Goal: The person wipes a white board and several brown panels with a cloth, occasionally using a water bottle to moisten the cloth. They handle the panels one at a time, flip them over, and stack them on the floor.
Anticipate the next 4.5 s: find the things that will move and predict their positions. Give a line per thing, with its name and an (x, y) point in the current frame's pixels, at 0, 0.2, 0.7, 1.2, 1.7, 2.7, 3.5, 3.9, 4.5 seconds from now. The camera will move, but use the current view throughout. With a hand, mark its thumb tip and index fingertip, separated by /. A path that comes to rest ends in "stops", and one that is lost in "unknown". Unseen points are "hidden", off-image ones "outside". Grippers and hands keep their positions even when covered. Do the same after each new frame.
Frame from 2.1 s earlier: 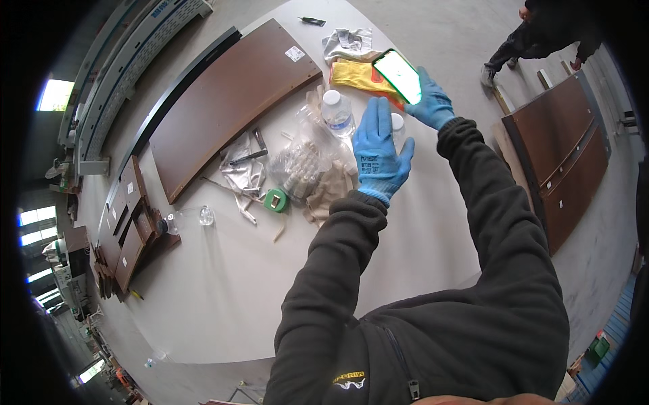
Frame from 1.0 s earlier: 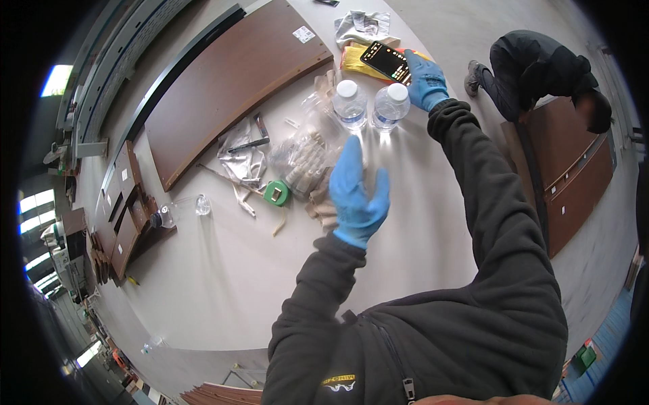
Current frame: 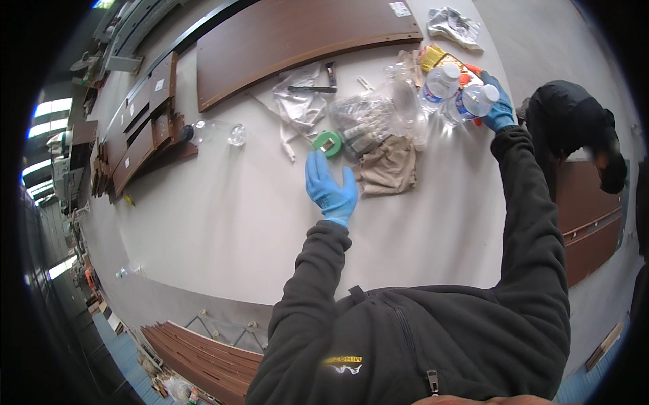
clear bottle with black cap: (215, 133) (215, 133) (210, 130) (219, 189) stops
green tape measure: (327, 144) (327, 144) (327, 144) (325, 146) (326, 149) (359, 55) stops
beige cloth: (387, 167) (387, 167) (387, 167) (387, 167) (387, 167) (387, 167) (379, 163) (389, 162) (384, 148)
empty clear plastic bottle: (406, 103) (406, 103) (406, 103) (406, 103) (406, 103) (406, 103) (406, 103) (406, 103) (404, 89)
clear plastic bag of gloves: (364, 119) (364, 119) (364, 119) (364, 119) (364, 119) (364, 119) (368, 116) (366, 114) (364, 106)
left hand: (348, 169)/(320, 152) (288, 157)/(247, 162) (200, 125)/(188, 130) (223, 179)/(202, 184) (238, 193)/(205, 199) (298, 211)/(271, 208) (303, 205)/(275, 201) (381, 167)/(350, 140) (367, 149)/(337, 123)
right hand: (467, 94)/(477, 73) (489, 106)/(505, 83) (479, 185)/(489, 164) (337, 165)/(324, 132) (331, 153)/(320, 134) (361, 65)/(355, 38) (386, 176)/(390, 146) (412, 161)/(426, 139) (411, 140)/(424, 132)

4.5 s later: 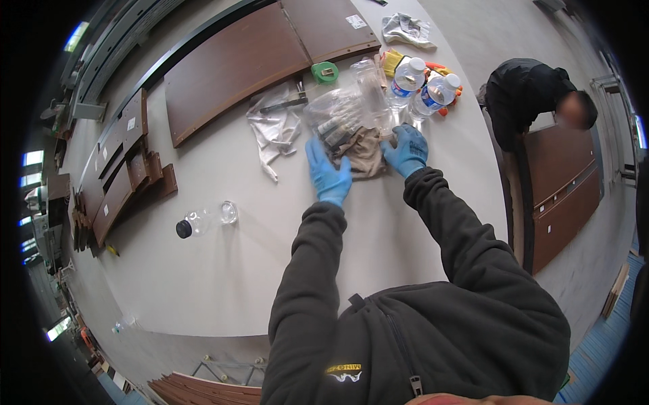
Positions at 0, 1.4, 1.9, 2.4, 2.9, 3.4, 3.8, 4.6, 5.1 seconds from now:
smartphone: (413, 67) (413, 67) (419, 69) (417, 66) (438, 64) (489, 80) (462, 154) (415, 185) (416, 182)
left hand: (345, 158)/(314, 137) (395, 197)/(389, 186) (394, 191)/(392, 182) (402, 179)/(402, 173) (393, 187)/(394, 180) (443, 157)/(436, 139) (454, 152)/(450, 128) (388, 171)/(405, 150) (394, 170)/(407, 149)
right hand: (385, 141)/(395, 132) (460, 110)/(467, 92) (429, 95)/(442, 66) (438, 85)/(445, 69) (455, 74)/(455, 70) (504, 113)/(499, 89) (468, 203)/(470, 154) (421, 229)/(434, 180) (420, 227)/(435, 177)

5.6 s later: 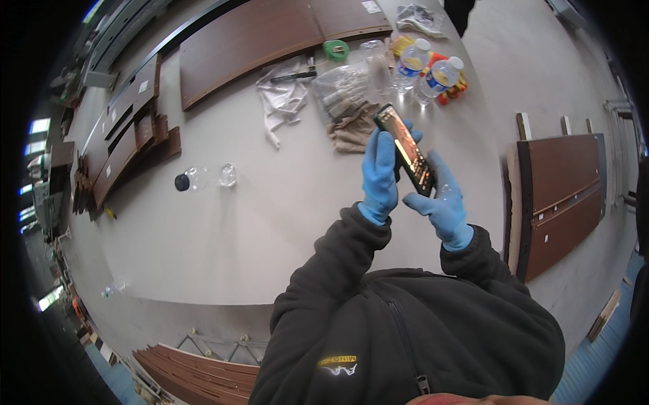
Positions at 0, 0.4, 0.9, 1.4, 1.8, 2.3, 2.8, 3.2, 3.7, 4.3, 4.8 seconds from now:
smartphone: (405, 149) (406, 148) (486, 105) (419, 52) (418, 50) (412, 47) stops
empty clear plastic bottle: (376, 69) (376, 69) (376, 69) (376, 69) (376, 69) (376, 69) (376, 69) (379, 72) (382, 63) (381, 60) (380, 52)
left hand: (380, 136)/(397, 120) (384, 136)/(396, 120) (353, 183)/(331, 165) (351, 199)/(336, 176) (352, 199)/(336, 177) unknown
right hand: (406, 197)/(430, 154) (407, 196)/(427, 153) (475, 130)/(497, 120) (430, 72)/(443, 62) (432, 70)/(441, 52) (430, 117)/(441, 118) (407, 103)/(414, 108) (387, 114)/(402, 108) (397, 90)/(410, 90) (375, 96)/(389, 90) (364, 84)/(372, 73)

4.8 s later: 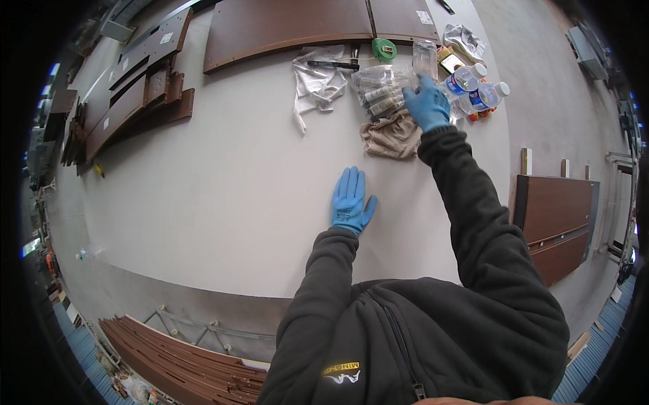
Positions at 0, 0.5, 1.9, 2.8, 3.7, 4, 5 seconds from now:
beige cloth: (391, 137) (390, 126) (292, 159) (280, 140) (222, 231) (451, 286) (503, 278)
left hand: (373, 197)/(362, 173) (362, 197)/(350, 173) (231, 297)/(221, 288) (196, 328)/(187, 318) (196, 312)/(184, 295) (213, 308)/(206, 289) (298, 304)/(300, 282)
right hand: (408, 90)/(416, 81) (401, 138)/(402, 134) (278, 181)/(276, 168) (255, 147)/(262, 144) (225, 252)/(220, 239) (449, 272)/(455, 263) (508, 268)/(503, 267)

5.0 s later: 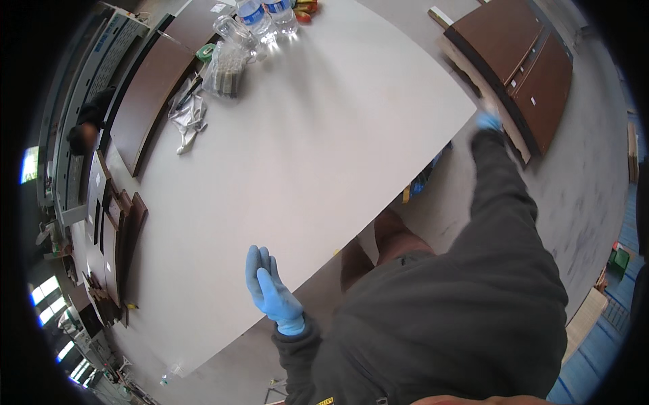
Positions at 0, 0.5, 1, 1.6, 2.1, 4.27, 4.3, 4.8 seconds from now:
beige cloth: (488, 108) (425, 83) (325, 112) (175, 296) (192, 357) (180, 384) (181, 387) (148, 329)
green-label water bottle: (170, 375) (170, 375) (170, 375) (170, 375) (170, 375) (156, 395) stops
left hand: (258, 272)/(251, 252) (289, 242)/(278, 223) (253, 343)/(244, 334) (255, 387)/(252, 381) (244, 402)/(245, 402) (157, 396)/(155, 395) stops
right hand: (480, 95)/(479, 99) (418, 96)/(426, 77) (314, 123)/(312, 102) (187, 303)/(179, 301) (186, 354)/(189, 350) (181, 378)/(177, 376) (180, 381)/(178, 379) (149, 329)/(146, 325)

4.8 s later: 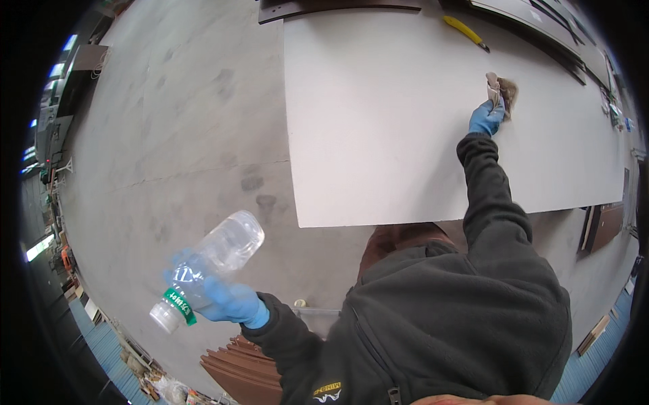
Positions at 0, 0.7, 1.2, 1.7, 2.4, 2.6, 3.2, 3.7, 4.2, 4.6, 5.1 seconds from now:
beige cloth: (500, 95) (323, 198) (445, 142) (429, 120) (470, 279) (485, 236) (491, 226) (488, 254) (511, 265) (540, 264) (564, 279)
green-label water bottle: (208, 269) (281, 77) (327, 39) (358, 36) (358, 36) (358, 36) (358, 36) (358, 36) hidden hidden hidden
yellow utility knife: (465, 31) (465, 31) (465, 31) (465, 31) (460, 41) (451, 42) (446, 57) (536, 155) (568, 162) (604, 118) hidden
left hand: (203, 285)/(170, 270) (297, 74)/(260, 61) (349, 38)/(318, 20) (384, 93)/(353, 60) (439, 41)/(449, 28) (436, 43)/(434, 34) (434, 63)/(427, 57) (526, 156)/(525, 150) (559, 163)/(560, 157) (595, 130)/(602, 120) (570, 270)/(574, 276)
right hand: (485, 93)/(487, 84) (330, 187)/(327, 194) (455, 146)/(448, 138) (449, 134)/(436, 126) (481, 283)/(478, 284) (487, 235)/(481, 234) (495, 224)/(490, 221) (495, 259)/(490, 258) (516, 268)/(510, 267) (542, 267)/(541, 259) (564, 283)/(560, 277)

